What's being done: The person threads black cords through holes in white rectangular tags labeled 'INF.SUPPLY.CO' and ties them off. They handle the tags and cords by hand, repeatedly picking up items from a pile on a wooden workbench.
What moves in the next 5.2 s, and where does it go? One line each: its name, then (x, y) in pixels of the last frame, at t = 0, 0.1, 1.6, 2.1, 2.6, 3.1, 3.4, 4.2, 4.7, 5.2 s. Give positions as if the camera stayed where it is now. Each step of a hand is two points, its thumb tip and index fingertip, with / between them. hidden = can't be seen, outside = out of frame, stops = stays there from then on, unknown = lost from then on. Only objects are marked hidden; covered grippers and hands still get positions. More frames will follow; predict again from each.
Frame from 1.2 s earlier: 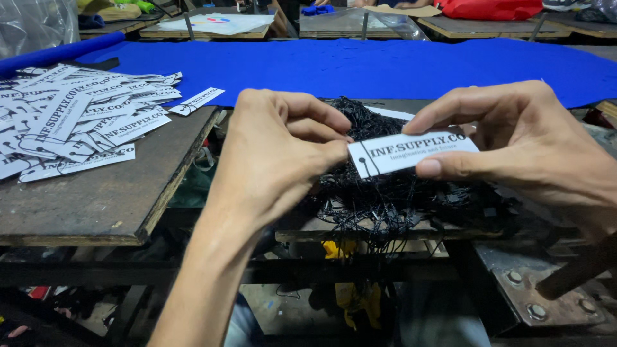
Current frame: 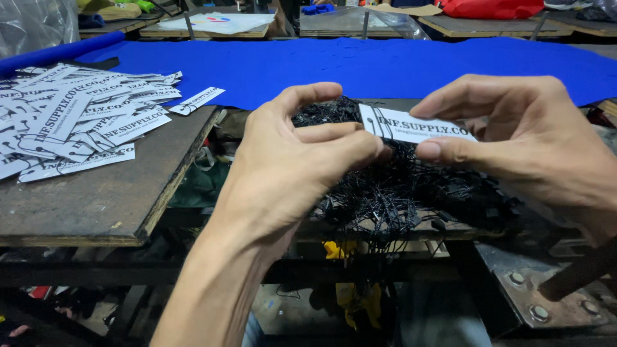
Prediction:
white INF.SUPPLY.CO tag with black cord loop: (416, 128) (415, 129) (94, 110) (120, 113) stops
thin black cord: hidden hidden hidden hidden hidden hidden (444, 186) (455, 139) (445, 136) (442, 132)
left hand: (379, 147)/(348, 94) (375, 146)/(355, 96) (106, 143)/(88, 122) (138, 125)/(116, 117) (285, 133)/(304, 124) (398, 153)/(411, 171) (411, 158)/(423, 177) (416, 165)/(423, 177) (362, 180)/(366, 174) (443, 160)/(438, 167)
right hand: (415, 153)/(408, 121) (415, 157)/(406, 123) (426, 127)/(428, 105) (484, 125)/(480, 116) (488, 179)/(480, 168) (451, 196)/(454, 196) (447, 195)/(445, 191) (455, 132)/(448, 118) (462, 118)/(460, 117) (460, 106)/(457, 109)

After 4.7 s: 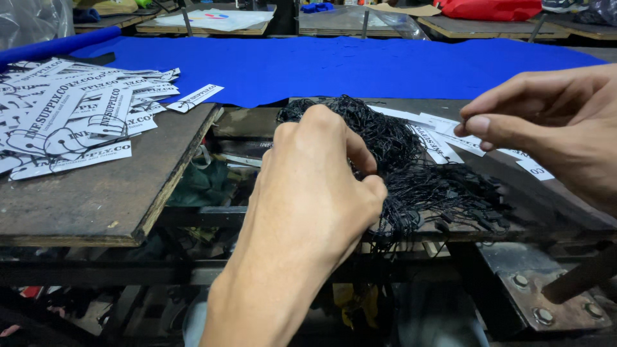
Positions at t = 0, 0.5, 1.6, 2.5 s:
thin black cord: (447, 138) (445, 134) (345, 165) hidden
white INF.SUPPLY.CO tag: (447, 126) (447, 126) (455, 134) (435, 119)
left hand: (364, 182)/(368, 175) (448, 162)/(442, 169) (354, 152)/(354, 154) (346, 128)/(352, 138)
right hand: (465, 120)/(463, 118) (462, 107)/(459, 110) (445, 133)/(442, 132) (447, 135)/(458, 116)

